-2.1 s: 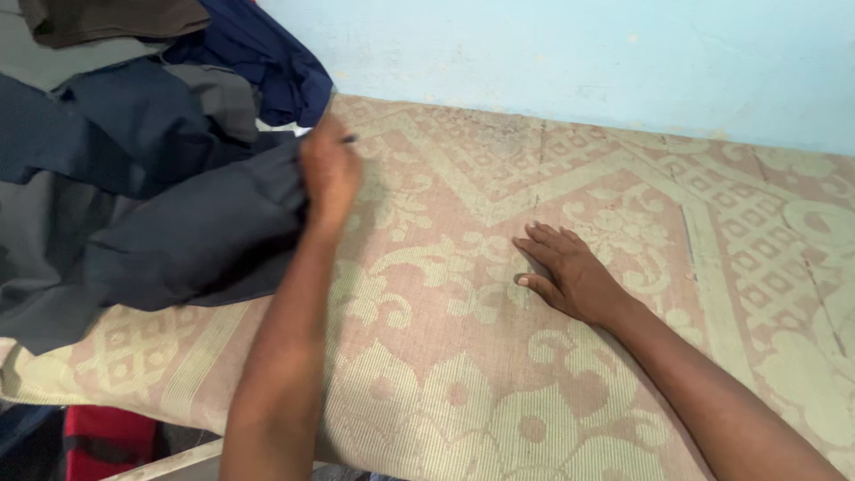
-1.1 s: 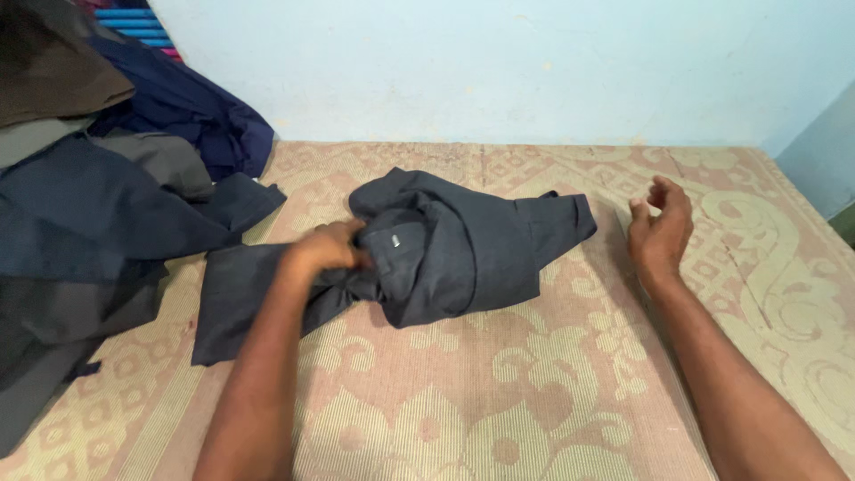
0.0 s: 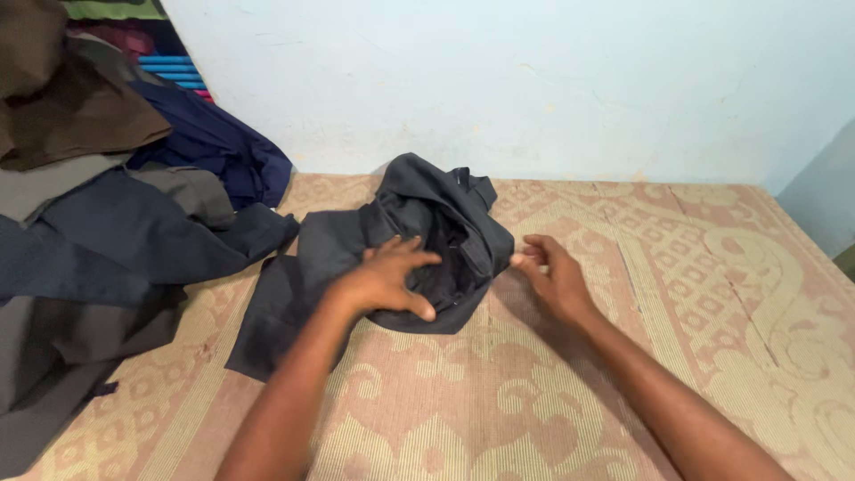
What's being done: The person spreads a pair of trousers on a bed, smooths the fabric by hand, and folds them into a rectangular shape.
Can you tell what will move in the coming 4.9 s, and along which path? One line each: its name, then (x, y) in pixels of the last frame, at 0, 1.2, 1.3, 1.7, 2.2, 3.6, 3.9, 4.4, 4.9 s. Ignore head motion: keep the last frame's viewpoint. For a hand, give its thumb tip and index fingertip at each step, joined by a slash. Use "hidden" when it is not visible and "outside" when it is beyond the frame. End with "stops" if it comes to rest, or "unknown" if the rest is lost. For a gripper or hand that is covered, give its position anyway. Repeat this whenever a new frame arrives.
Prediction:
dark charcoal gray trousers: (401, 240) (419, 244) (417, 243) (420, 242) (480, 271) (400, 231) (388, 233) (385, 235) (414, 228)
left hand: (429, 302)/(433, 255) (271, 211)/(270, 214) (260, 200)/(256, 201) (301, 251)/(280, 230) (443, 327)/(452, 311) (318, 237)/(282, 210) (334, 361)/(329, 305) (378, 360)/(389, 322) (546, 303)/(559, 281)
right hand: (515, 256)/(526, 236) (607, 219)/(637, 211) (603, 205)/(631, 184) (506, 264)/(508, 250) (654, 216)/(649, 199) (528, 254)/(528, 224) (505, 307)/(499, 273) (533, 383)/(509, 338) (529, 325)/(515, 318)

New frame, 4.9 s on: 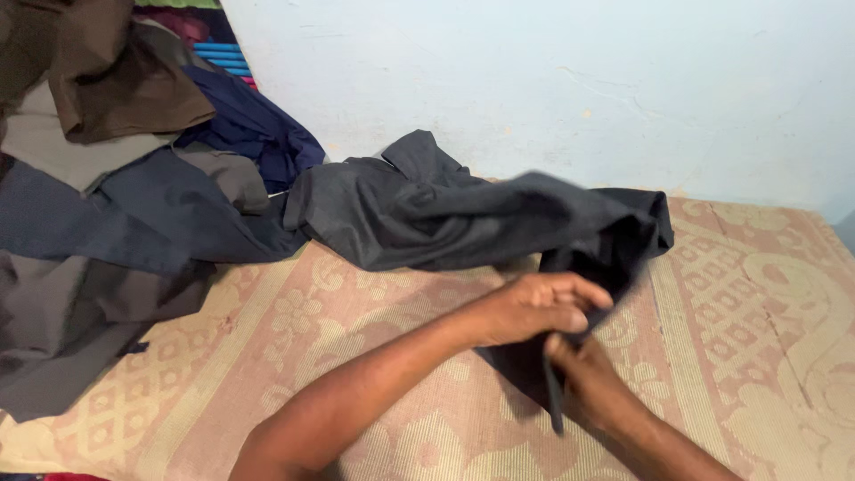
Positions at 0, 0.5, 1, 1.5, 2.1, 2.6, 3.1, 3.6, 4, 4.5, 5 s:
dark charcoal gray trousers: (448, 224) (491, 228) (499, 234) (494, 209) (501, 220) (492, 227) (514, 229) (511, 232) (510, 253) (512, 254) (500, 266)
left hand: (571, 314)/(586, 294) (348, 251)/(324, 225) (333, 237)/(305, 206) (309, 223)/(294, 194) (329, 230)/(325, 199) (288, 214)/(280, 199) (345, 234)/(350, 227) (315, 229)/(321, 216) (331, 268)/(317, 257) (342, 264)/(322, 250) (298, 255)/(287, 243)
right hand: (551, 335)/(537, 326) (808, 256)/(818, 250) (588, 297)/(594, 254) (633, 230)/(632, 221) (586, 266)/(575, 250) (591, 252)/(588, 245) (631, 274)/(631, 251) (549, 291)/(555, 285) (516, 353)/(521, 336) (511, 351)/(517, 343) (510, 366)/(513, 352)

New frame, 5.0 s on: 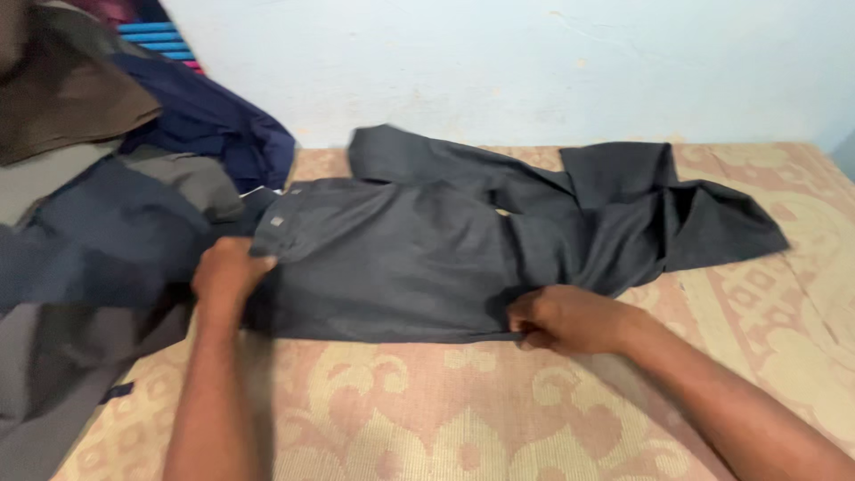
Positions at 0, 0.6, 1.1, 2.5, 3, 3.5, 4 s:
dark charcoal gray trousers: (497, 243) (481, 254) (478, 251) (463, 251) (488, 256) (483, 315) (487, 314)
left hand: (271, 263)/(255, 252) (257, 248)/(247, 234) (424, 293)/(440, 284) (349, 264)/(344, 253) (363, 289)/(376, 283) (421, 276)/(419, 263) (461, 234)/(472, 177)
right hand: (527, 349)/(528, 334) (511, 342)/(516, 330) (509, 314)/(519, 302) (671, 263)/(678, 238) (819, 242)/(816, 244) (773, 278)/(768, 283) (743, 291)/(740, 282)

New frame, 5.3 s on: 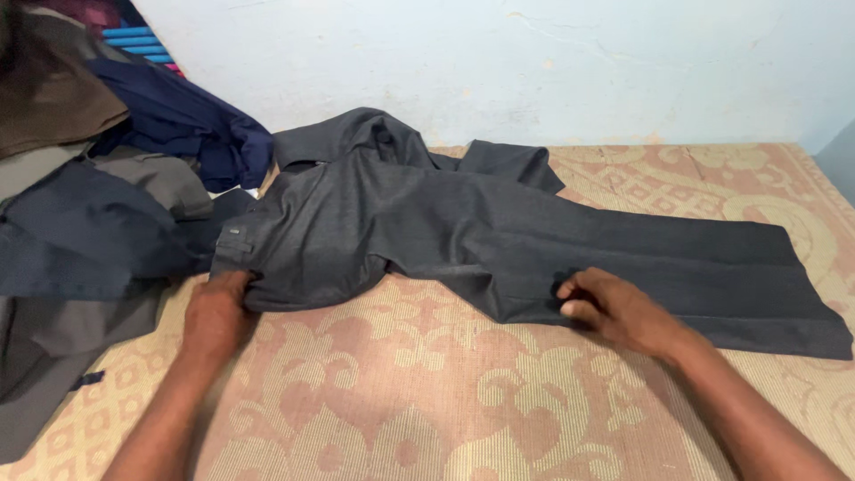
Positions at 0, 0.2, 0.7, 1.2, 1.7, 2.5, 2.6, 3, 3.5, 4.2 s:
dark charcoal gray trousers: (461, 238) (457, 239) (454, 237) (459, 246) (457, 252) (433, 265) (437, 264) (453, 264) (453, 263) (448, 272)
left hand: (252, 304)/(249, 277) (220, 288)/(209, 274) (259, 321)/(261, 287) (199, 288)/(205, 278) (415, 344)/(413, 302) (375, 333)/(381, 319) (400, 344)/(407, 311) (499, 333)/(500, 325) (505, 331)/(501, 319) (508, 338)/(506, 327)
right hand: (560, 310)/(570, 303) (569, 319)/(575, 309) (579, 308)/(578, 300) (616, 293)/(628, 277) (598, 323)/(604, 319) (707, 320)/(707, 296) (712, 306)/(745, 289) (722, 291)/(748, 277) (723, 295)/(744, 277) (717, 261)/(729, 270)

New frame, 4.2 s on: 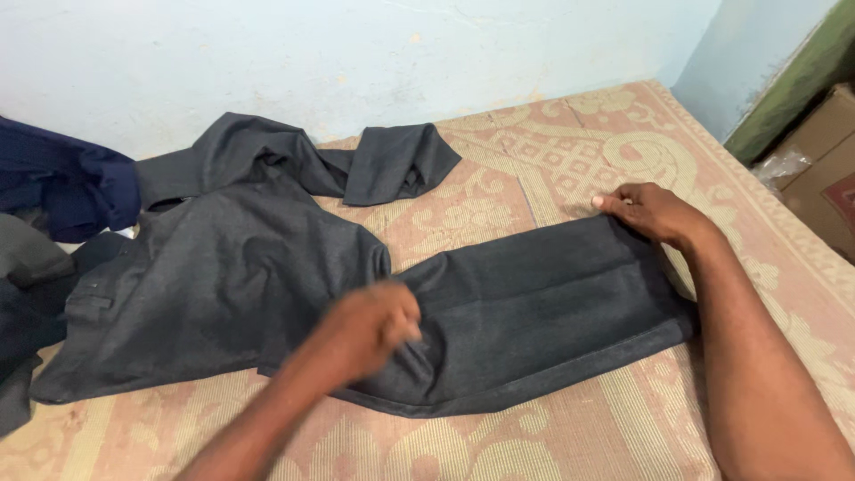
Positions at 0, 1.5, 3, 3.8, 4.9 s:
dark charcoal gray trousers: (347, 274) (359, 267) (387, 265) (356, 261) (352, 266)
left hand: (413, 329)/(407, 318) (454, 332)/(452, 328) (403, 257)/(400, 246) (438, 342)/(445, 333) (441, 359)/(449, 358)
right hand: (597, 201)/(612, 206) (641, 206)/(656, 213) (651, 209)/(668, 192) (646, 248)/(674, 201) (754, 257)/(754, 239)

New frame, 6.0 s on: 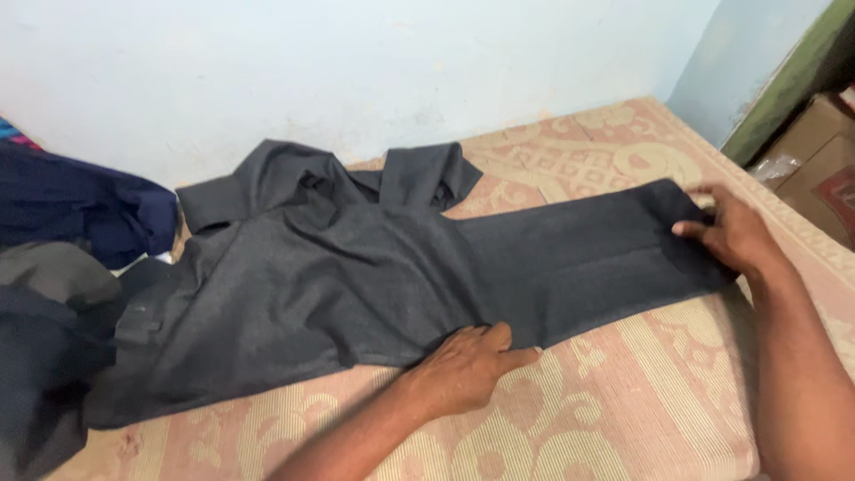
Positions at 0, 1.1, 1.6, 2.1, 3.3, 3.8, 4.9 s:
dark charcoal gray trousers: (407, 274) (415, 275) (411, 281) (418, 288) (413, 294) (408, 295) (420, 288)
left hand: (486, 368)/(531, 358) (332, 345)/(354, 305) (234, 379)/(239, 339) (412, 363)/(413, 306) (338, 232)/(342, 226) (398, 265)/(373, 234) (328, 289)/(292, 258)
right hand: (677, 230)/(699, 198) (518, 345)/(498, 299) (553, 323)/(532, 298) (585, 298)/(578, 241) (687, 202)/(712, 194) (687, 217)/(711, 206) (562, 295)/(561, 237)

